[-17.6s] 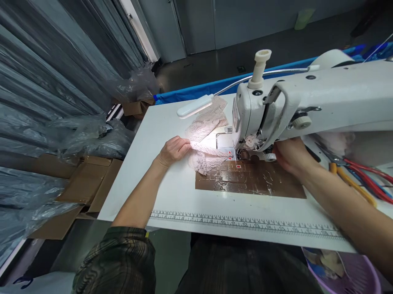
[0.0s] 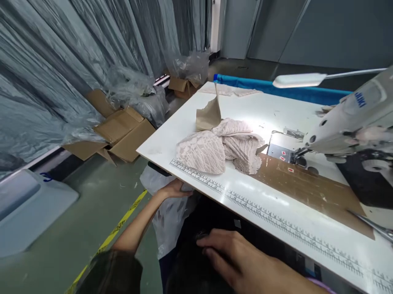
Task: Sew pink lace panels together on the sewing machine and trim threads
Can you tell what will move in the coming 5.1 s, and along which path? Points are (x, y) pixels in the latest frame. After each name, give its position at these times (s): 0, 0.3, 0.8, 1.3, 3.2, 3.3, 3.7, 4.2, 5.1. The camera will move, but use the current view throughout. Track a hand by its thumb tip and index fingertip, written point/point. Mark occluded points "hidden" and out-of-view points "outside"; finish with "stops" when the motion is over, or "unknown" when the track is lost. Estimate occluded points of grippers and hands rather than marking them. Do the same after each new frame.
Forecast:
large clear plastic bag: (169, 206) (165, 214) (165, 214) (165, 214) (175, 199) (178, 201) (172, 201) (165, 209) (178, 244)
bundle of pink lace and beige lining pieces: (220, 147) (220, 147) (243, 166) (241, 197) (246, 154) (246, 154) (246, 154) (246, 154) (230, 158)
left hand: (195, 197)/(194, 184) (176, 162)/(177, 156) (224, 175)/(235, 159) (219, 197)/(233, 204) (187, 214)/(188, 208) (186, 193)/(187, 185) (193, 190)/(189, 188) (185, 219)/(184, 197) (235, 129)/(232, 122)
right hand: (210, 262)/(196, 247) (235, 271)/(218, 252) (318, 216)/(305, 200) (263, 187)/(244, 169) unknown

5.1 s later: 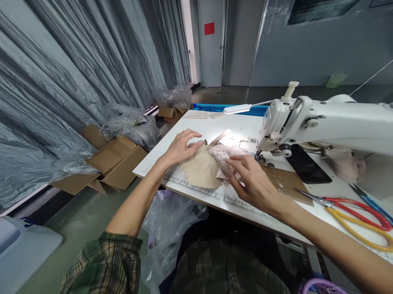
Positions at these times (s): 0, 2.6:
left hand: (204, 142)/(203, 138) (242, 181)/(236, 161)
right hand: (231, 175)/(224, 161) (365, 266)/(349, 242)

